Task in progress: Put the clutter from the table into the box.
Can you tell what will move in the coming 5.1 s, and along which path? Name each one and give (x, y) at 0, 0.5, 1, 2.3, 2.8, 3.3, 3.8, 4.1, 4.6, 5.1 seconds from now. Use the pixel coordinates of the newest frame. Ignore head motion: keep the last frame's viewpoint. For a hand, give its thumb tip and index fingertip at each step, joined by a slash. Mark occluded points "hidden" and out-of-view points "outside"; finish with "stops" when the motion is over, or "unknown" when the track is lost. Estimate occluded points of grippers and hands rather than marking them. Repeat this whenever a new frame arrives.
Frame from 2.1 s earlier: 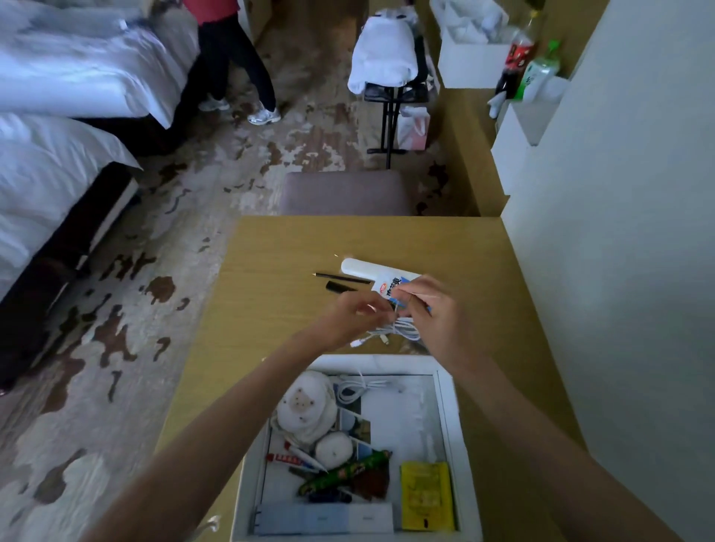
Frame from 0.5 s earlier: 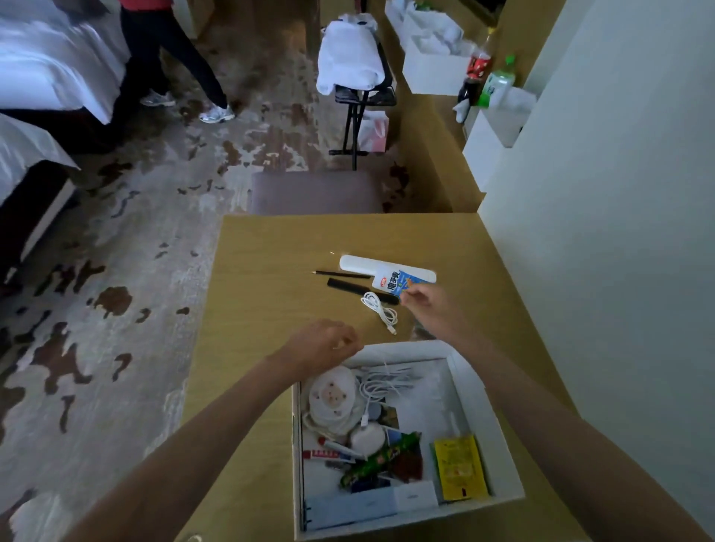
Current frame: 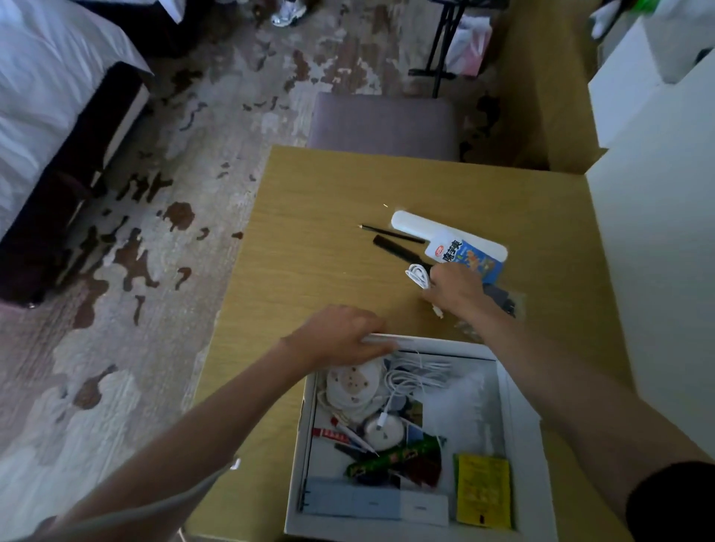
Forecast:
white cable bundle with tie: (422, 279) (468, 306) (452, 414) (408, 366) stops
black comb: (398, 250) (398, 250) (398, 250) (398, 250) (398, 250) (409, 276) (403, 254) (343, 333) (370, 418) (388, 437)
blue and white snack packet: (465, 258) (465, 258) (465, 258) (465, 258) (468, 256) (447, 258) (466, 234) (430, 353) (426, 406) (425, 391)
left hand: (395, 346)/(380, 333) (388, 344)/(380, 329) (389, 339)/(378, 330) (382, 297)/(379, 305) (407, 263)/(418, 256) (389, 280)/(394, 266) (377, 265)/(379, 263) (316, 350)/(324, 348) (338, 407)/(351, 401) (353, 400)/(372, 391)
right hand: (424, 288)/(436, 288) (463, 321)/(480, 311) (453, 432)/(474, 429) (517, 309)/(510, 304) (489, 274)/(484, 271) (458, 270)/(465, 244) (471, 238)/(480, 241) (437, 357)/(437, 351) (430, 410)/(423, 390) (425, 396)/(423, 397)

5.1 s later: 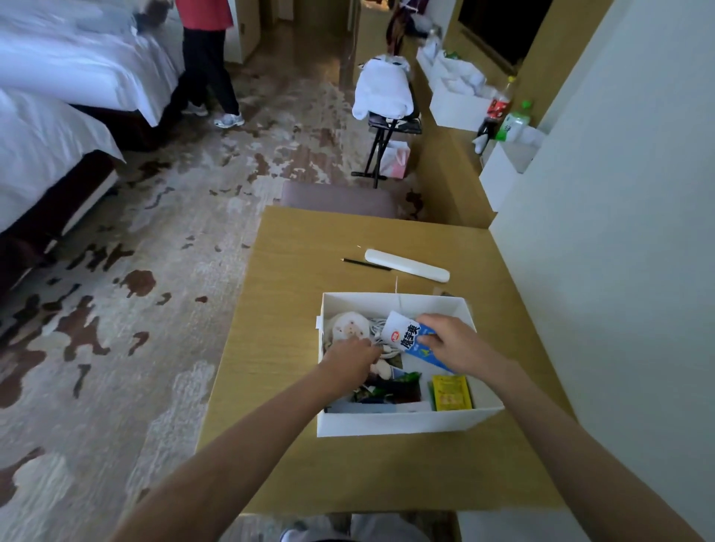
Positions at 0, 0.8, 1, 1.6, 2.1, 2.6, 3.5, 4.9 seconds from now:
black comb: (391, 387) (339, 371) stops
blue and white snack packet: (416, 339) (389, 377) stops
black pencil: (366, 264) (366, 264) (366, 264) (372, 264) (369, 274) (389, 307) (386, 366) (366, 360)
long white case: (407, 265) (407, 265) (407, 265) (409, 262) (409, 255) (439, 265) (435, 385) (395, 404)
left hand: (363, 359)/(375, 353) (334, 322)/(340, 319) (353, 292)/(358, 291) (359, 271)/(363, 261) (355, 272)/(360, 268) (371, 305)/(375, 300) (367, 363)/(374, 361) (336, 305)/(342, 302)
right hand: (417, 336)/(416, 337) (388, 355)/(378, 344) (423, 303)/(416, 300) (418, 266)/(415, 257) (415, 263)/(414, 247) (442, 282)/(444, 258) (464, 397)/(442, 369) (410, 369)/(396, 357)

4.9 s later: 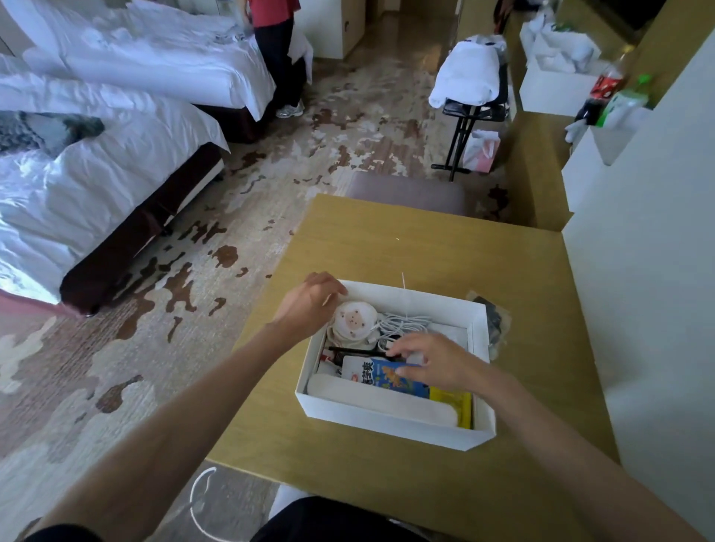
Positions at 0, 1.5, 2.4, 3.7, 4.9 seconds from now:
white tube with black cap: hidden (382, 278) (381, 359) (364, 377) (364, 377)
black charger in plastic bag: (489, 318) (461, 256) (455, 338) (446, 325) (441, 340)
left hand: (332, 293)/(341, 291) (399, 260)/(400, 259) (387, 358)/(402, 340) (422, 348)/(431, 327) (363, 295)/(372, 289)
right hand: (397, 370)/(386, 355) (440, 271)/(472, 257) (438, 359)/(454, 309) (441, 341)/(454, 297) (439, 340)/(449, 313)

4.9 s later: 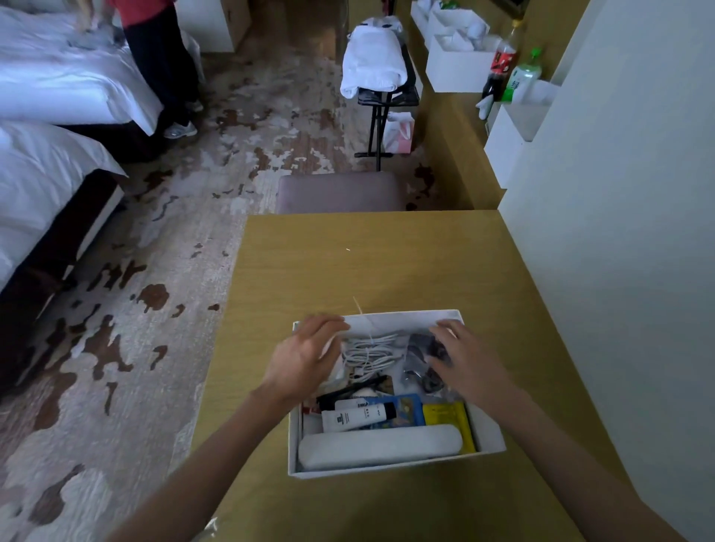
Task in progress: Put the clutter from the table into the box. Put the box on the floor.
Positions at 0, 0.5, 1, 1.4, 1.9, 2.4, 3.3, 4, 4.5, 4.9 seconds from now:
white cardboard box: (391, 396) (384, 388) (363, 405) (285, 435) (224, 427) outside outside hidden hidden hidden
left hand: (337, 336)/(345, 325) (308, 375)/(290, 330) (278, 408)/(270, 392) (183, 476)/(165, 446) (98, 480)/(83, 457) outside unknown
right hand: (424, 358)/(426, 326) (429, 378)/(418, 352) (439, 384)/(444, 363) (357, 382)/(356, 352) (289, 366)/(287, 341) (49, 388)/(48, 365) outside unknown

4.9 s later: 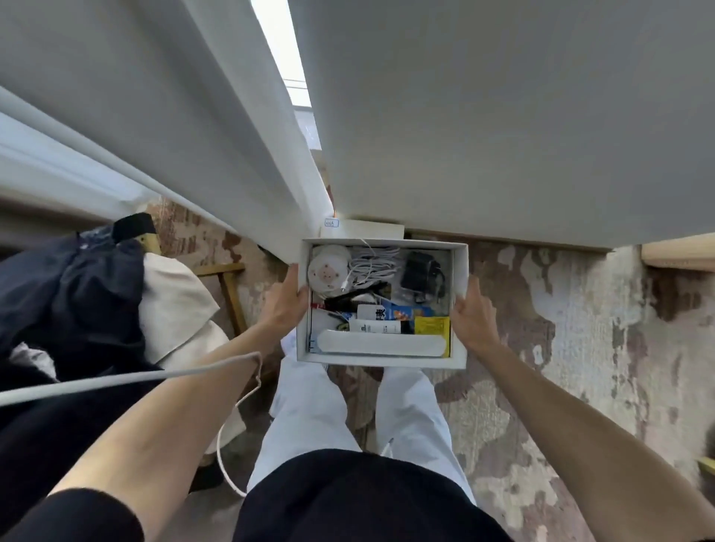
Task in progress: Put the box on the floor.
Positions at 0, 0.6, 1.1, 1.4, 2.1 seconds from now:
white cardboard box: (382, 303) (377, 250) (370, 239) stops
left hand: (305, 286)/(304, 270) (324, 236)/(321, 233) (322, 227)/(318, 222) (321, 229)/(318, 224) (326, 243)/(319, 235)
right hand: (460, 305)/(464, 283) (428, 253)/(433, 240) (416, 246)/(420, 233) (415, 245)/(419, 232) (416, 258)/(423, 245)

